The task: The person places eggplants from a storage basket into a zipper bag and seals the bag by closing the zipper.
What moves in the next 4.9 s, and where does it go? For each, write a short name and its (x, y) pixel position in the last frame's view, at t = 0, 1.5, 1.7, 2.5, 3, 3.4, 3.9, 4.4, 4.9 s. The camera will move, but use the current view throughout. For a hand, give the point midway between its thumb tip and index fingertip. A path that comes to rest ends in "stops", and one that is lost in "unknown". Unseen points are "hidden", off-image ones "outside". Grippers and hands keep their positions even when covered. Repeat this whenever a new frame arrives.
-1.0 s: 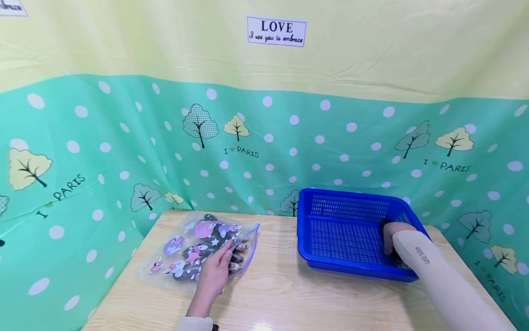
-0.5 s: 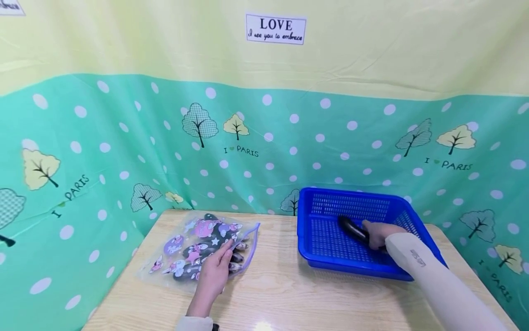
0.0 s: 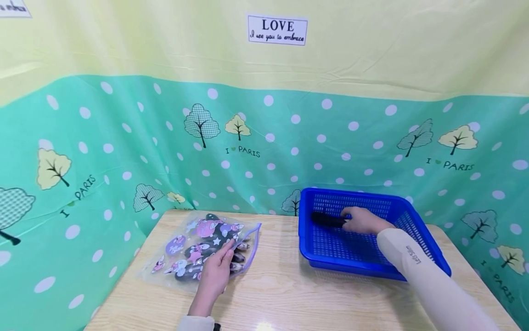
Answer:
dark purple eggplant: (330, 220) (325, 218) (326, 212) (327, 219) (287, 262) (254, 273) (241, 258) (238, 251) (238, 250)
right hand: (341, 223) (328, 216) (330, 213) (331, 221) (291, 266) (259, 277) (245, 261) (243, 252) (235, 254)

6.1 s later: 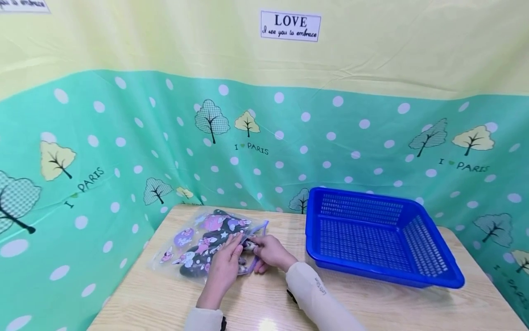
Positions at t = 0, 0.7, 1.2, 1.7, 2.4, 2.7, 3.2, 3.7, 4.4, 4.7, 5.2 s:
clear zipper bag with cartoon print: (210, 244) (211, 245) (213, 245) (215, 245) (214, 246) (216, 246) (228, 244) (233, 247) (229, 246) stops
left hand: (238, 241) (246, 253) (253, 273) (248, 296) (238, 302) (233, 280) (220, 242) (220, 236) (221, 233) (224, 232) (215, 228)
right hand: (247, 248) (256, 243) (252, 262) (253, 263) (252, 263) (239, 265) (239, 238) (245, 228) (218, 229) (221, 230) (232, 231)

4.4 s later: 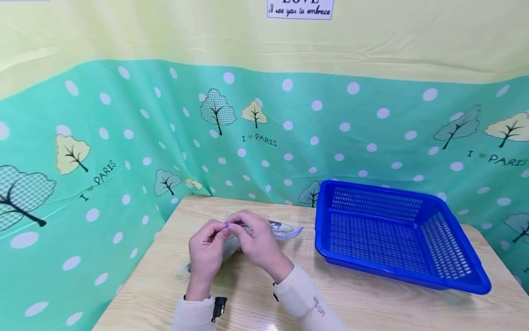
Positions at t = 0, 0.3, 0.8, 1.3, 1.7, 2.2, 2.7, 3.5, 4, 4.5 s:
clear zipper bag with cartoon print: (234, 244) (234, 242) (234, 241) (230, 240) (227, 241) (228, 242) (225, 241) (214, 242) (228, 247) hidden
left hand: (226, 230) (229, 229) (219, 225) (205, 223) (201, 222) (198, 223) (184, 222) (161, 224) (201, 243) unknown
right hand: (222, 227) (226, 227) (237, 228) (248, 227) (237, 233) (243, 233) (254, 229) (267, 224) (278, 223) unknown

